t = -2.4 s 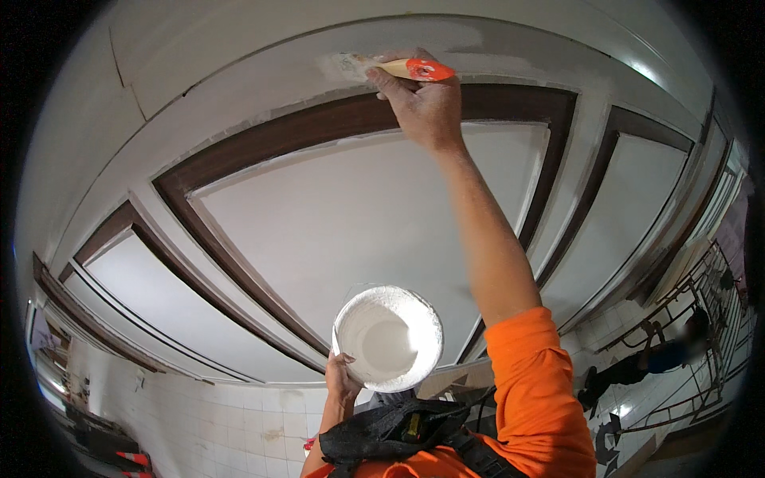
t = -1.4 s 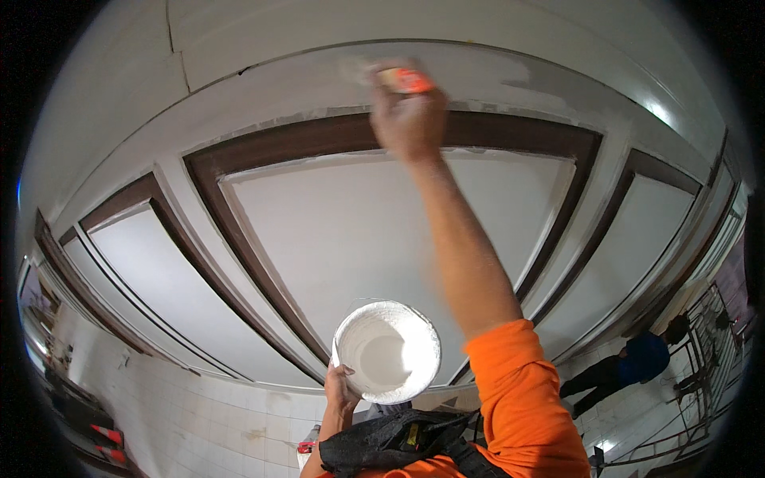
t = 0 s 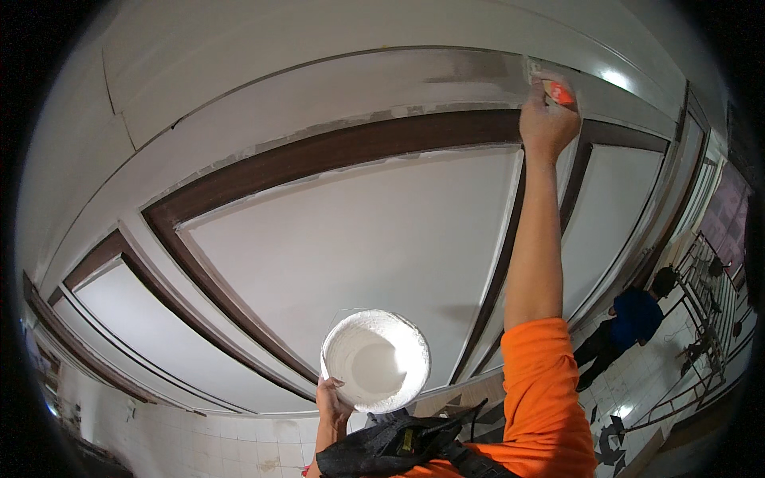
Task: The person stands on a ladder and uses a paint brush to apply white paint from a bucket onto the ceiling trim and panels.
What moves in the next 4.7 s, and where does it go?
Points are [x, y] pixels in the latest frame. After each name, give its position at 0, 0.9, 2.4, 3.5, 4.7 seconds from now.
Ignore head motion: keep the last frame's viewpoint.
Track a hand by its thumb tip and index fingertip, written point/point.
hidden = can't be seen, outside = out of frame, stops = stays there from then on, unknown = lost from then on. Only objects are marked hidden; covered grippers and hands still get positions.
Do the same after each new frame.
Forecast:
paint brush with orange-tipped handle: [547, 84] [494, 75] [399, 98] [484, 92] [539, 184]
right hand: [530, 81]/[535, 77] [479, 77]/[483, 70] [390, 101]/[389, 98] [466, 87]/[468, 99] [544, 189]/[548, 184]

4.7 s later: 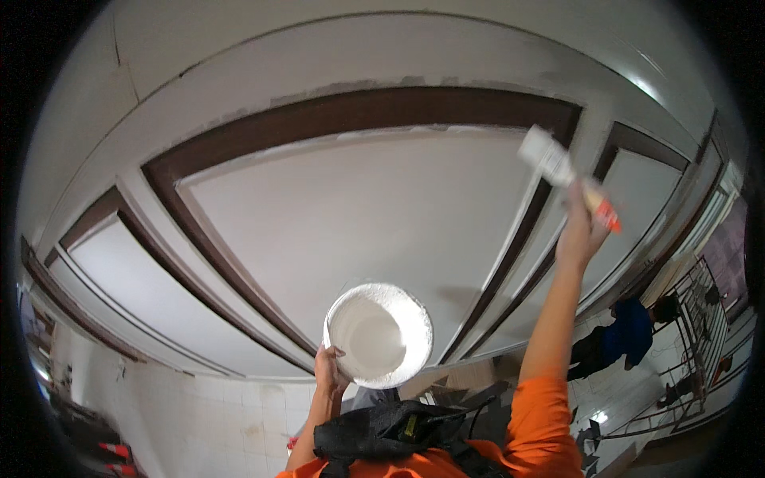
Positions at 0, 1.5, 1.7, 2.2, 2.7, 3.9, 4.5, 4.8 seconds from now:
paint brush with orange-tipped handle: [571, 179] [414, 343] [425, 334] [436, 328] [437, 324] [408, 342] [419, 338] [425, 338]
left hand: [340, 352]/[340, 331] [349, 357]/[349, 331] [350, 356]/[350, 330] [350, 359]/[348, 332] [347, 352]/[347, 332] [358, 351]/[356, 335] [346, 353]/[350, 336] [345, 353]/[350, 335]
right hand: [576, 185]/[580, 181] [410, 349]/[410, 344] [423, 338]/[426, 333] [441, 333]/[444, 328] [445, 332]/[448, 322] [403, 345]/[404, 340] [427, 335]/[423, 334] [437, 333]/[434, 332]

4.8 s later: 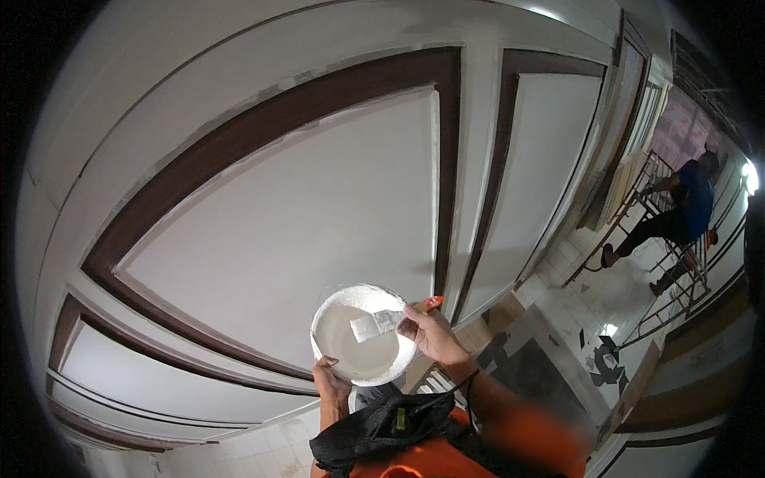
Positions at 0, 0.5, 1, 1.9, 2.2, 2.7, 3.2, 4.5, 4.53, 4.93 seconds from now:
paint brush with orange-tipped handle: [400, 317] [481, 108] [525, 44] [479, 44] [493, 49] [440, 48] [449, 43] [485, 14] [489, 17] [469, 13]
right hand: [409, 308]/[406, 308] [501, 114]/[500, 112] [518, 37]/[519, 39] [465, 35]/[469, 34] [472, 38]/[475, 35] [432, 43]/[435, 39] [439, 38]/[442, 31] [476, 21]/[474, 13] [483, 22]/[482, 14] [469, 15]/[471, 15]

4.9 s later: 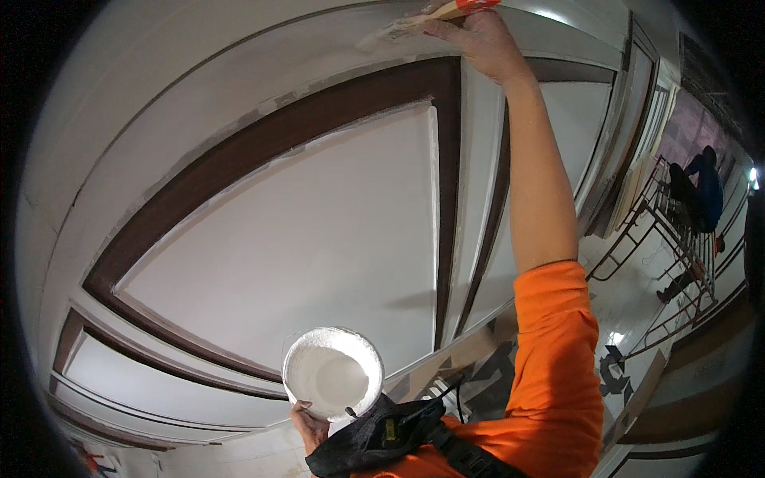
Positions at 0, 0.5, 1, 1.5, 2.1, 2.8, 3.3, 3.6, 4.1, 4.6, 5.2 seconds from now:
paint brush with orange-tipped handle: [430, 17] [525, 25] [552, 37] [524, 47] [487, 25] [470, 29] [308, 66] [463, 19] [313, 45] [458, 16] [312, 46]
right hand: [430, 20]/[434, 18] [504, 29]/[505, 24] [542, 33]/[546, 33] [511, 42]/[514, 44] [475, 26]/[480, 21] [461, 32]/[464, 21] [308, 73]/[301, 61] [452, 15]/[450, 18] [316, 61]/[300, 55] [439, 11]/[440, 17] [299, 52]/[300, 50]

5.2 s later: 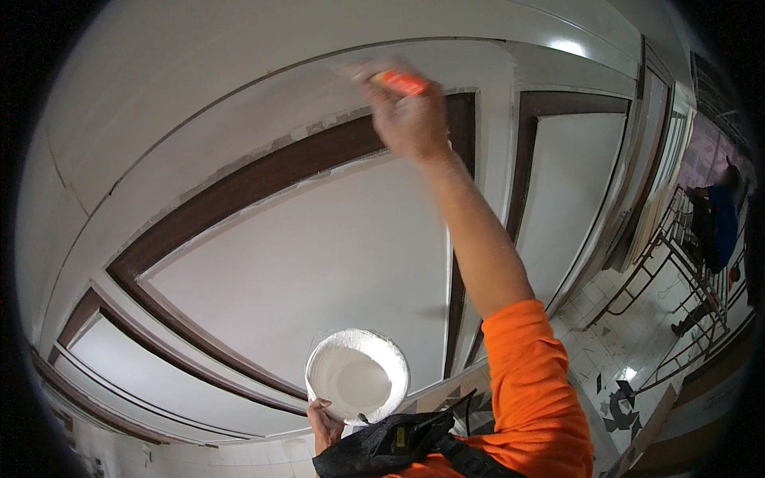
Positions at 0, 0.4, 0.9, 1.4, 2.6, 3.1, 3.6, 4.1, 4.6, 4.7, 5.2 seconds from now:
paint brush with orange-tipped handle: [380, 78] [506, 55] [267, 138] [498, 58] [504, 65] [537, 68] [541, 76] [472, 94] [436, 365] [430, 376] [406, 364]
right hand: [369, 81]/[370, 79] [491, 58]/[493, 55] [275, 142]/[259, 129] [487, 57]/[486, 55] [503, 75]/[498, 60] [536, 76]/[532, 62] [533, 84]/[529, 76] [468, 106]/[461, 98] [443, 365]/[444, 358] [439, 377]/[438, 371] [411, 368]/[413, 362]

